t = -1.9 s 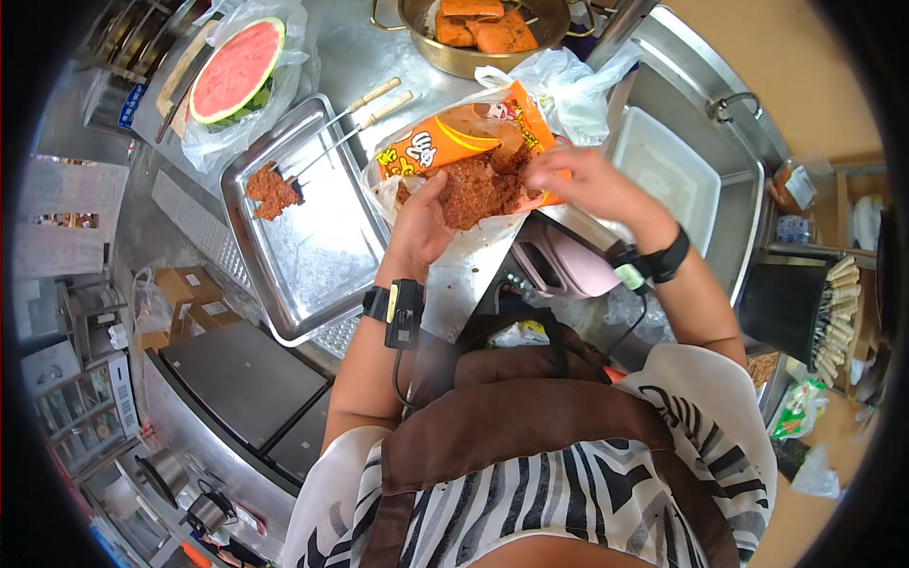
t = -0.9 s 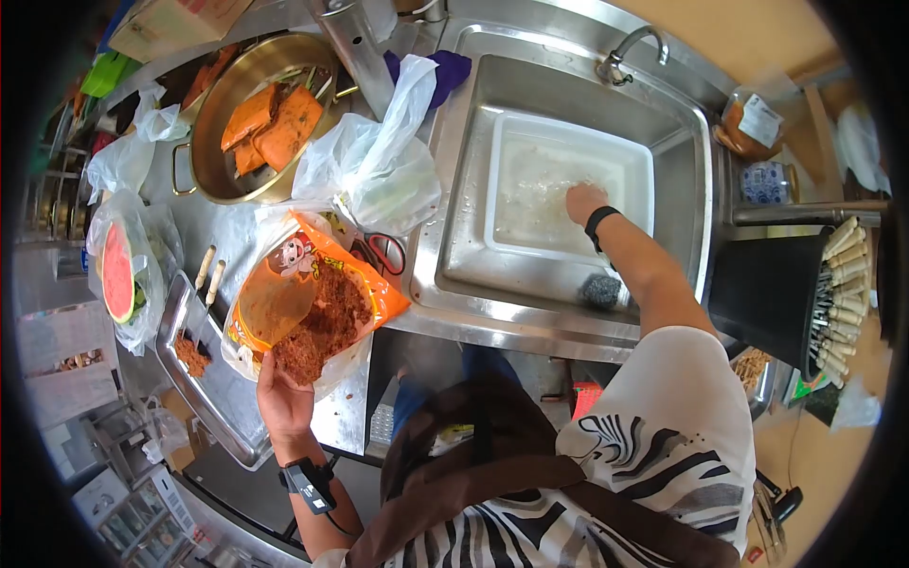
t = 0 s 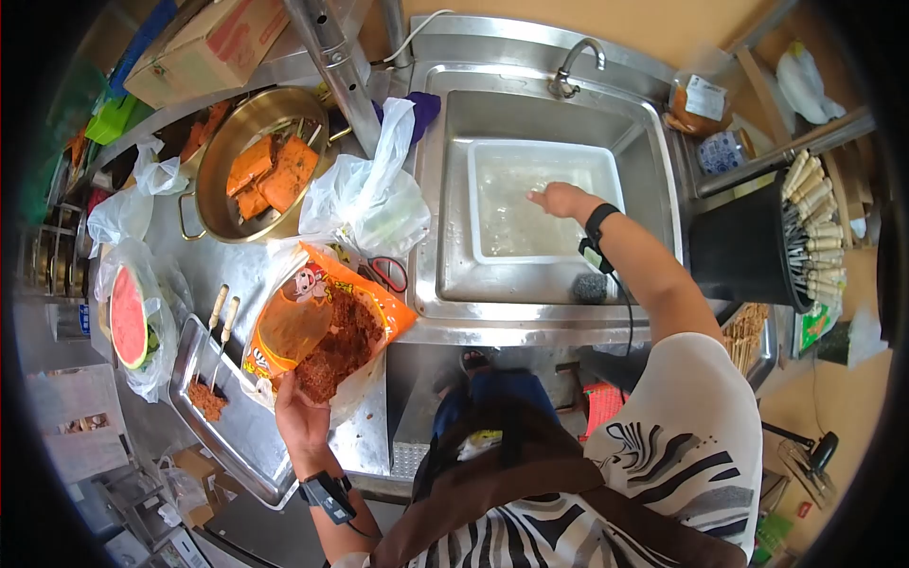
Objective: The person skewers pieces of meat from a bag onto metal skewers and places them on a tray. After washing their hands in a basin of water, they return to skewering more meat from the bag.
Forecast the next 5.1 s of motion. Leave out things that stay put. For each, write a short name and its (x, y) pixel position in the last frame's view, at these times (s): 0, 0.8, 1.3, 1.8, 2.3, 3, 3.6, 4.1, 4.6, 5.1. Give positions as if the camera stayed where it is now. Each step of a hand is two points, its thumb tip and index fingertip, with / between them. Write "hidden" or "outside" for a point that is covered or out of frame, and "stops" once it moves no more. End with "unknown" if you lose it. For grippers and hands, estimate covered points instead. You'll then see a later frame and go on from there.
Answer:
marinated meat slice: (317, 375) (321, 380) (344, 390) (347, 379) (338, 374) (344, 363) (355, 384) (391, 392) (335, 364) (317, 378)
metal skewer with wooden handle: hidden hidden hidden hidden hidden hidden hidden (568, 376) (515, 390) (495, 389)
left hand: (289, 373)/(293, 349) (287, 375)/(295, 354) (321, 380)/(329, 355) (319, 377)/(331, 350) (317, 374)/(321, 348) (340, 382)/(329, 363) (342, 391)/(338, 361) (379, 403)/(379, 362) (324, 373)/(318, 342) (303, 384)/(299, 353)
right hand: (534, 198)/(539, 206) (516, 198)/(524, 206) (544, 241)/(547, 211) (630, 243)/(641, 244) (827, 246)/(828, 233) (851, 236)/(852, 209) (833, 444)/(831, 415) (611, 446)/(595, 442) (618, 437)/(617, 436) (610, 427)/(611, 431)

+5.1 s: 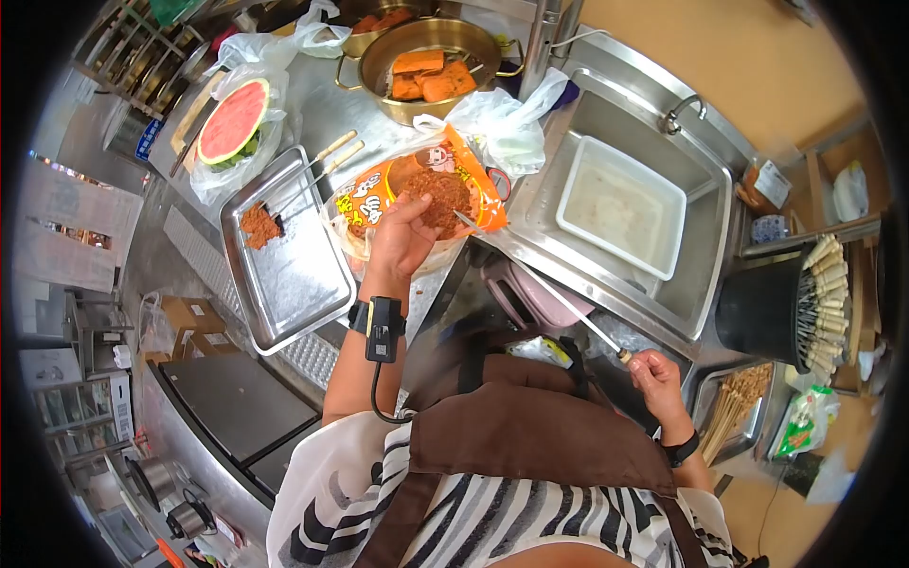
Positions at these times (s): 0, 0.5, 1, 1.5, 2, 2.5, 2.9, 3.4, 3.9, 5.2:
metal skewer with wooden handle: (554, 293) (545, 292) (538, 290) (536, 291) (539, 293) (530, 289) (530, 288) (531, 292) (522, 286) (510, 286)
left hand: (426, 196)/(431, 178) (426, 201)/(427, 177) (437, 195)/(432, 170) (425, 193)/(421, 171) (430, 200)/(433, 185) (436, 205)/(433, 184) (428, 202)/(429, 178) (433, 212)/(430, 186) (433, 212)/(431, 190) (416, 210)/(424, 200)
right hand: (633, 363)/(631, 370) (623, 363)/(622, 368) (613, 361)/(614, 369) (613, 366)/(612, 371) (616, 360)/(613, 361) (606, 358)/(603, 363) (610, 357)/(608, 362) (610, 363)/(612, 369) (598, 360)/(597, 365) (586, 354)/(587, 360)

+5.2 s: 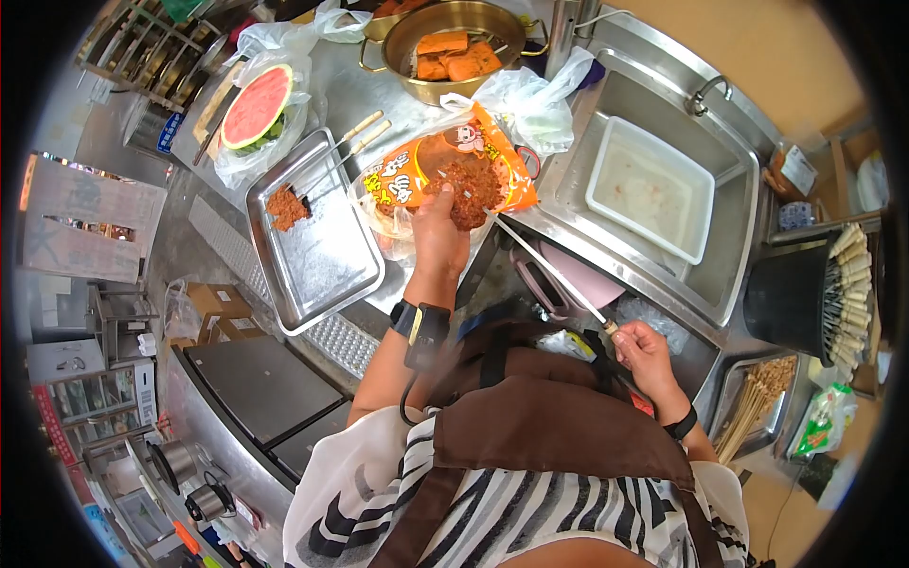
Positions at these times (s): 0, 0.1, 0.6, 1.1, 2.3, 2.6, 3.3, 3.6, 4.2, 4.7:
marinated meat slice: (466, 187) (466, 188) (460, 192) (453, 198) (294, 229) (298, 228) (291, 239) stops
metal skewer with wooden handle: (541, 263) (542, 263) (535, 268) (525, 263) (318, 210) (320, 198) (329, 205) (330, 206) (338, 188) (338, 188)
left hand: (445, 185)/(454, 175) (445, 186)/(450, 173) (431, 185)/(431, 168) (432, 193)/(430, 175) (273, 240)/(274, 230) (278, 237)/(278, 230) (272, 249)/(277, 242) (276, 256)/(282, 251) (275, 230)/(281, 231) (438, 190)/(443, 175)
right hand: (616, 333)/(617, 340) (617, 335)/(618, 342) (612, 341)/(614, 348) (604, 339)/(605, 345) (339, 187)/(351, 177) (336, 163)/(344, 157) (349, 163)/(354, 155) (353, 165)/(357, 158) (413, 128)/(419, 121) (482, 203)/(473, 191)

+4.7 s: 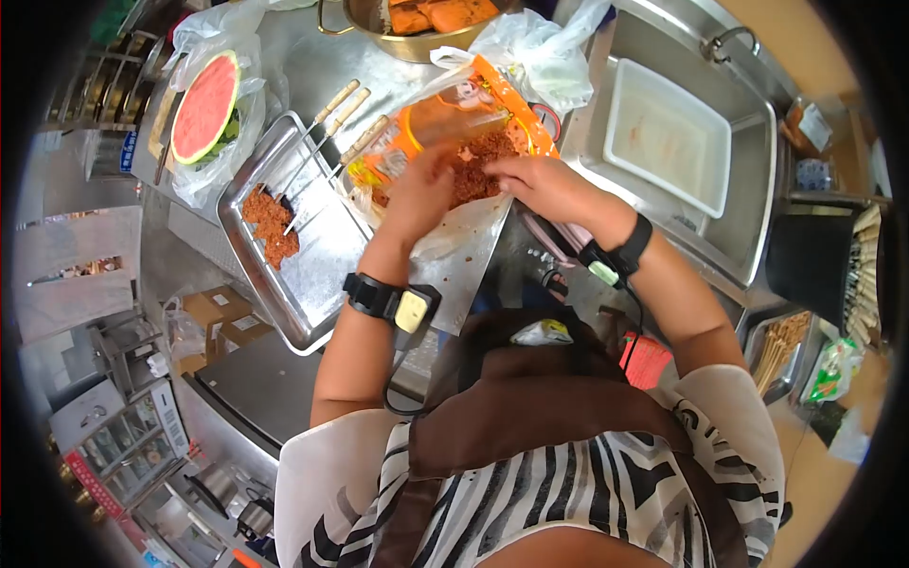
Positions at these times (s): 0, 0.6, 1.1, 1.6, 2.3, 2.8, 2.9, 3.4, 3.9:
orange meat bag: (454, 131) (447, 123) (442, 117) (443, 131) stops
marinated meat slice: hidden hidden (449, 156) (469, 155) (440, 158) (432, 158) (432, 158) (448, 151) (450, 154)
left hand: (449, 175)/(451, 153) (415, 170)/(416, 143) (406, 128)/(399, 87) (459, 182)/(458, 159) (419, 163)/(424, 156) (395, 154)/(406, 149) (393, 153)/(404, 149) (394, 156)/(408, 155) (423, 157)/(432, 146)
right hand: (507, 185)/(492, 171) (460, 100)/(434, 75) (484, 134)/(474, 125) (483, 128)/(480, 119) (434, 134)/(440, 137) (440, 142)/(440, 140) (444, 143)/(442, 140) (451, 132)/(450, 136) (439, 124)/(441, 131)

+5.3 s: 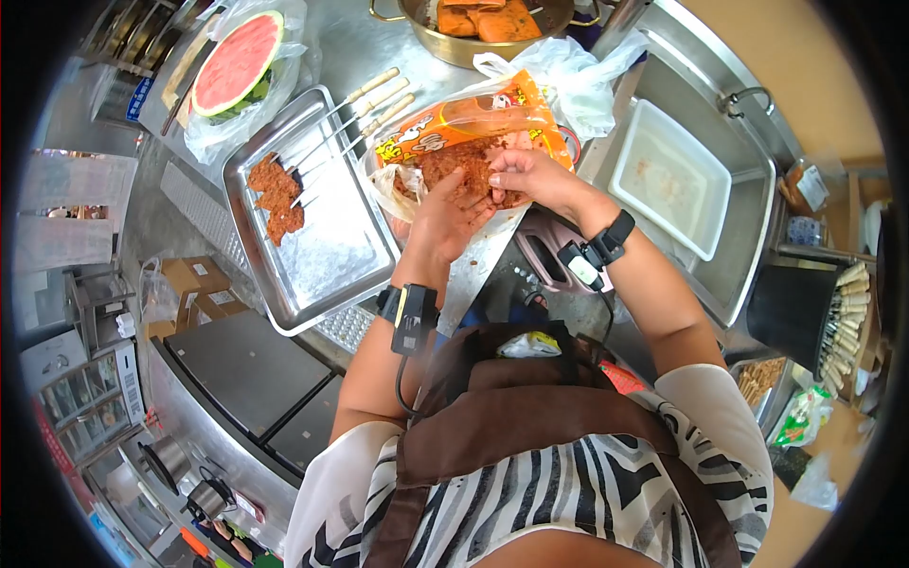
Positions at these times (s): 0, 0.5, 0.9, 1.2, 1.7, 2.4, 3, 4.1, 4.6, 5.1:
marinated meat slice: (467, 172) (461, 172) (465, 172) (467, 175) (469, 177) (464, 169) (467, 170) (475, 175) (447, 173) (462, 176)
left hand: (467, 177)/(478, 172) (473, 173)/(464, 161) (475, 185)/(473, 170) (464, 183)/(461, 167) (471, 180)/(477, 168) (456, 170)/(460, 149) (467, 168)/(475, 155) (452, 156)/(475, 145) (403, 161)/(433, 142) (428, 162)/(454, 148)
right hand: (491, 180)/(492, 182) (490, 190)/(495, 189) (494, 178)/(496, 170) (506, 161)/(512, 160) (497, 172)/(490, 159) (490, 165)/(490, 149) (464, 153)/(450, 134) (486, 101)/(474, 99) (497, 171)/(499, 170) (657, 153)/(655, 145)

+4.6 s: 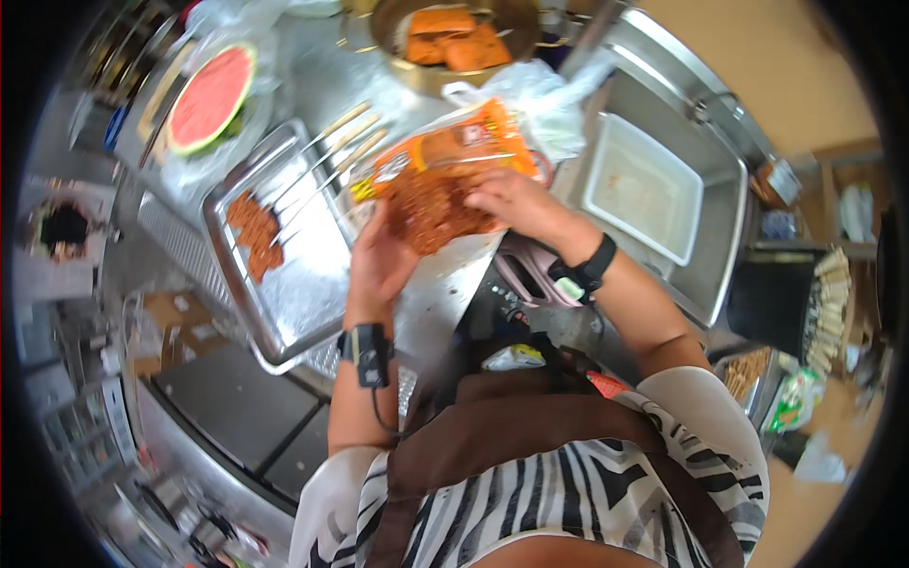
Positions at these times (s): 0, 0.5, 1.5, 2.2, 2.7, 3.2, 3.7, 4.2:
marinated meat slice: (423, 210) (439, 213) (520, 194) (493, 203) (481, 207) (501, 196) (496, 199) (476, 197)
left hand: (380, 201)/(408, 180) (404, 202)/(429, 185) (506, 183)/(506, 158) (464, 187)/(484, 169) (454, 202)/(467, 184) (477, 182)/(494, 165) (473, 184)/(490, 165) (458, 192)/(455, 165)
right hand: (471, 204)/(474, 202) (628, 170)/(625, 162) (684, 173)/(680, 171) (692, 214)/(690, 217) (636, 225)/(633, 224) (689, 206)/(691, 215) (833, 264)/(835, 255) (869, 310)/(874, 309)

